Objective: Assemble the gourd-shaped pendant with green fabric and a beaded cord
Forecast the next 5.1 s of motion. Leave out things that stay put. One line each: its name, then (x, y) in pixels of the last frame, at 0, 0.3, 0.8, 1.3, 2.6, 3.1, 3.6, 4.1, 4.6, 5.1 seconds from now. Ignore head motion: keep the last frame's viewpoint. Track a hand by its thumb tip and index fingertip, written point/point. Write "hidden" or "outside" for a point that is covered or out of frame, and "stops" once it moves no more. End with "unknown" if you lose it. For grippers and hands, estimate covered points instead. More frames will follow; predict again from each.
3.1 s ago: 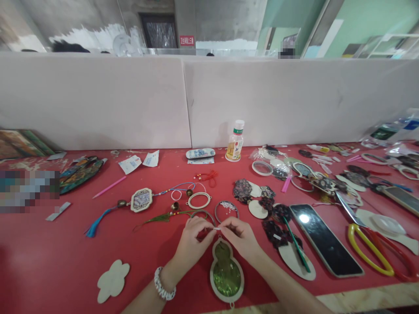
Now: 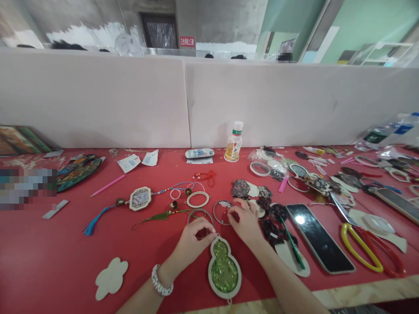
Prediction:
left hand: (215, 233)/(214, 235) (217, 238)/(216, 239) (217, 237)/(217, 240) (215, 237)/(216, 238) (214, 242)/(215, 244) (213, 242)/(214, 243) (212, 240)/(214, 244) (210, 226)/(209, 230) (212, 232)/(214, 226) (212, 233)/(216, 229)
right hand: (232, 214)/(230, 215) (232, 214)/(230, 214) (233, 213)/(230, 212) (231, 213)/(229, 214) (231, 214)/(229, 215) (231, 214)/(229, 215) (230, 214)/(229, 215) (228, 214)/(226, 215) (220, 223)/(218, 225) (219, 224)/(217, 225)

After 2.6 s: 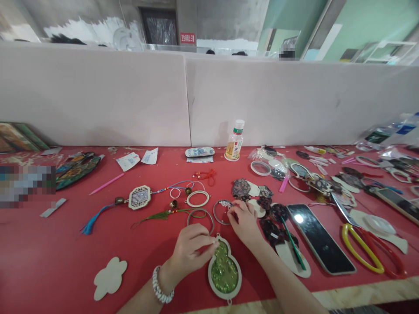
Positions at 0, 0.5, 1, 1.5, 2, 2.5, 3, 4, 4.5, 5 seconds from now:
small piece of double-sided tape: (217, 241) (216, 240) (215, 239) (213, 228) (215, 225) (215, 225) (215, 225) (217, 226) (220, 245) hidden
left hand: (214, 243)/(216, 244) (214, 242)/(215, 244) (212, 241)/(214, 244) (210, 226)/(209, 230) (213, 232)/(214, 226) (213, 233)/(217, 229) (213, 234)/(218, 229) (211, 231)/(218, 229) (216, 250)/(220, 248) (216, 252)/(219, 251)
right hand: (231, 214)/(229, 215) (232, 214)/(229, 215) (231, 214)/(229, 215) (229, 214)/(227, 214) (221, 223)/(218, 225) (219, 224)/(217, 225) (219, 224)/(217, 224) (223, 225)/(222, 229) (224, 250)/(225, 252) (229, 251)/(229, 253)

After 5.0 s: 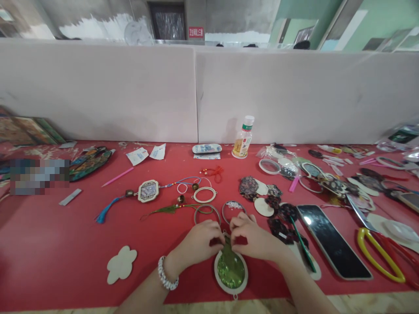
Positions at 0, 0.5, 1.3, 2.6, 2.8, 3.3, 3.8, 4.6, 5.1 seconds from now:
left hand: (223, 248)/(226, 247) (222, 248)/(225, 247) (219, 248)/(224, 248) (227, 258)/(226, 251) (227, 259)/(228, 251) (197, 208)/(202, 213) (214, 232)/(212, 230) (214, 219)/(219, 219) (213, 223)/(214, 226)
right hand: (235, 247)/(235, 249) (236, 244)/(236, 248) (236, 241)/(232, 243) (241, 260)/(230, 250) (250, 247)/(239, 236) (229, 214)/(220, 210) (231, 217)/(223, 213) (224, 220)/(220, 218) (222, 224)/(219, 212)

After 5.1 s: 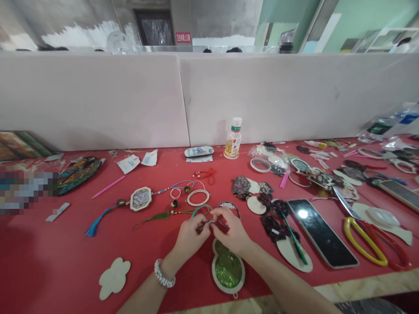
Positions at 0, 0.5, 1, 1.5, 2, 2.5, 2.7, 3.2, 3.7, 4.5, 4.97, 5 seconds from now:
thin tape roll with green core: (202, 217) (200, 218) (197, 217) (197, 216) (203, 217) (202, 215) (198, 213) (205, 233) stops
small piece of double-sided tape: hidden hidden hidden hidden hidden (211, 220) (219, 208) (221, 208) (213, 222) (207, 227) (214, 221) (214, 221)
left hand: (207, 226)/(208, 229) (207, 227)/(210, 228) (205, 224)/(206, 227) (205, 225)/(206, 229) (206, 225)/(208, 232) (205, 222)/(208, 223) (197, 221)/(200, 222) (205, 223)/(202, 236) (210, 226)/(209, 220) (205, 223)/(206, 230) (209, 225)/(214, 224) (209, 225)/(214, 224)
right hand: (216, 226)/(211, 215) (216, 225)/(211, 219) (217, 224)/(213, 220) (215, 224)/(212, 226) (211, 222)/(212, 226) (214, 219)/(211, 220) (224, 210)/(221, 207) (220, 212)/(224, 215) (217, 221)/(212, 221) (223, 218)/(218, 213) (219, 224)/(220, 233) (219, 224)/(220, 232)

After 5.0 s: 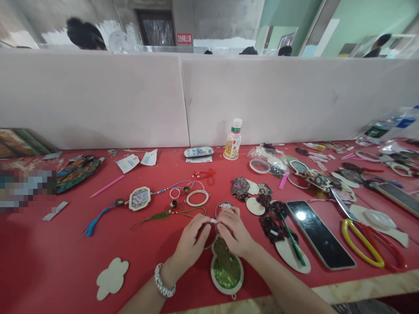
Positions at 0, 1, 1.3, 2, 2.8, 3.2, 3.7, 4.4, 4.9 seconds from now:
left hand: (208, 225)/(213, 224) (203, 230)/(218, 213) (205, 224)/(206, 204) (210, 229)/(214, 223) (210, 230)/(213, 224) (209, 230)/(214, 227) (211, 231)/(217, 226) stops
right hand: (218, 224)/(220, 233) (223, 214)/(222, 224) (223, 217)/(220, 227) (214, 221)/(214, 231) (213, 222)/(213, 236) (215, 224)/(215, 240) (216, 228)/(217, 240) (217, 230)/(218, 240) (218, 229)/(220, 239)

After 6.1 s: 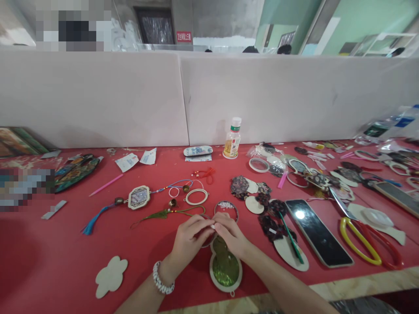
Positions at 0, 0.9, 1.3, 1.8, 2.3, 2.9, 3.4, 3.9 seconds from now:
right hand: (214, 223)/(217, 235) (213, 225)/(212, 230) (212, 223)/(212, 229) (215, 219)/(212, 225) (215, 220)/(212, 227) (214, 219)/(215, 231) (217, 214)/(217, 226) (215, 218)/(213, 227)

